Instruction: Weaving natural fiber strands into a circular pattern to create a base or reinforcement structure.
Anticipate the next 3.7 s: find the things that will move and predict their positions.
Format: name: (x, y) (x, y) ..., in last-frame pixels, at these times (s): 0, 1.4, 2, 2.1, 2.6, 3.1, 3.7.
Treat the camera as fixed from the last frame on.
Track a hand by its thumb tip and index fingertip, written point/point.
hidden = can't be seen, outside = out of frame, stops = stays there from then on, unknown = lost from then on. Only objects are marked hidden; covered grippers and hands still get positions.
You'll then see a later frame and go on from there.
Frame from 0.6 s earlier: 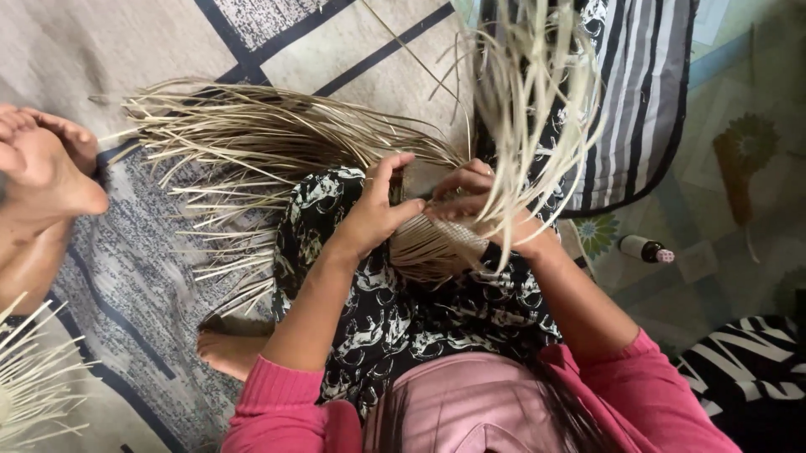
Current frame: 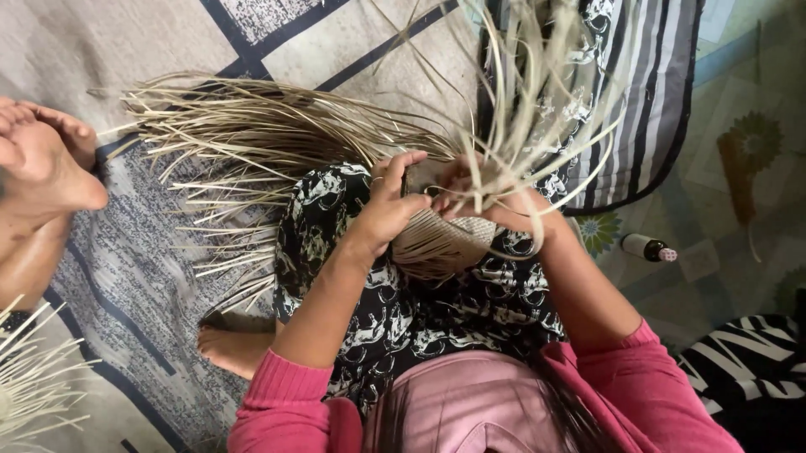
left hand: (435, 202)/(426, 155) (437, 201)/(424, 152) (449, 193)/(425, 149) (437, 196)/(422, 150) (442, 196)/(423, 148) (449, 198)/(429, 153) (447, 191)/(441, 167)
right hand: (457, 207)/(457, 144) (450, 203)/(443, 187) (445, 189)/(440, 174) (453, 196)/(445, 181) (441, 189)/(442, 174) (451, 187)/(451, 175) (475, 209)/(474, 205)

